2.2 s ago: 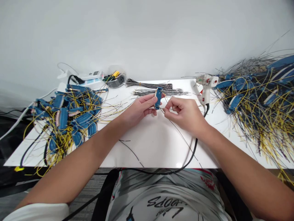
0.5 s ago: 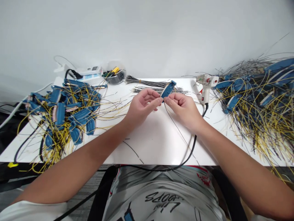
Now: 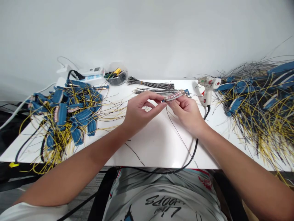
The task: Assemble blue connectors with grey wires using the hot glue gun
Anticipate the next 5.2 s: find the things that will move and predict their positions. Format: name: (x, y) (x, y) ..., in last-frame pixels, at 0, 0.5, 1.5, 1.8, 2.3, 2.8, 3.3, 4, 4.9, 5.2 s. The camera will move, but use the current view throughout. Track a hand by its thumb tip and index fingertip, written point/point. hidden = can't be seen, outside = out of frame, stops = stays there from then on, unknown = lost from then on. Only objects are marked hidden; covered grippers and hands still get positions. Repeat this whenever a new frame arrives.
left hand: (166, 105)/(164, 100) (167, 105)/(165, 102) (164, 99)/(164, 101) (163, 99)/(165, 102) (164, 100)/(162, 103) (163, 101)/(162, 100) (162, 101)/(162, 99) (164, 102)/(162, 101) (165, 102)/(161, 101) (161, 98)/(161, 102)

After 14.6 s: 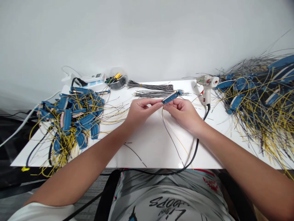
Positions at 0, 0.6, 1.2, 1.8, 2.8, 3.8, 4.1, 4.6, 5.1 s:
right hand: (162, 106)/(169, 111) (162, 104)/(168, 111) (162, 103)/(169, 112) (161, 103)/(162, 112) (161, 104)/(172, 113) (161, 105)/(165, 111) stops

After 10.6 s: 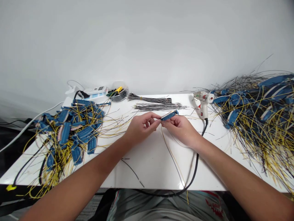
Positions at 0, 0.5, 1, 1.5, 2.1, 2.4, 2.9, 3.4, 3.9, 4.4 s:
left hand: (160, 122)/(161, 120) (160, 122)/(161, 120) (160, 122)/(161, 120) (160, 122)/(160, 120) (160, 122)/(160, 121) (160, 122)/(160, 120) (160, 122)/(160, 120) (160, 122)/(161, 126) (160, 121)/(162, 123) (159, 120)/(159, 127)
right hand: (161, 121)/(169, 128) (161, 121)/(169, 128) (161, 121)/(168, 128) (160, 124)/(167, 129) (160, 123)/(166, 129) (160, 123)/(166, 129) (160, 123)/(166, 130) (161, 124)/(164, 131) (159, 124)/(164, 129) (159, 123)/(165, 128)

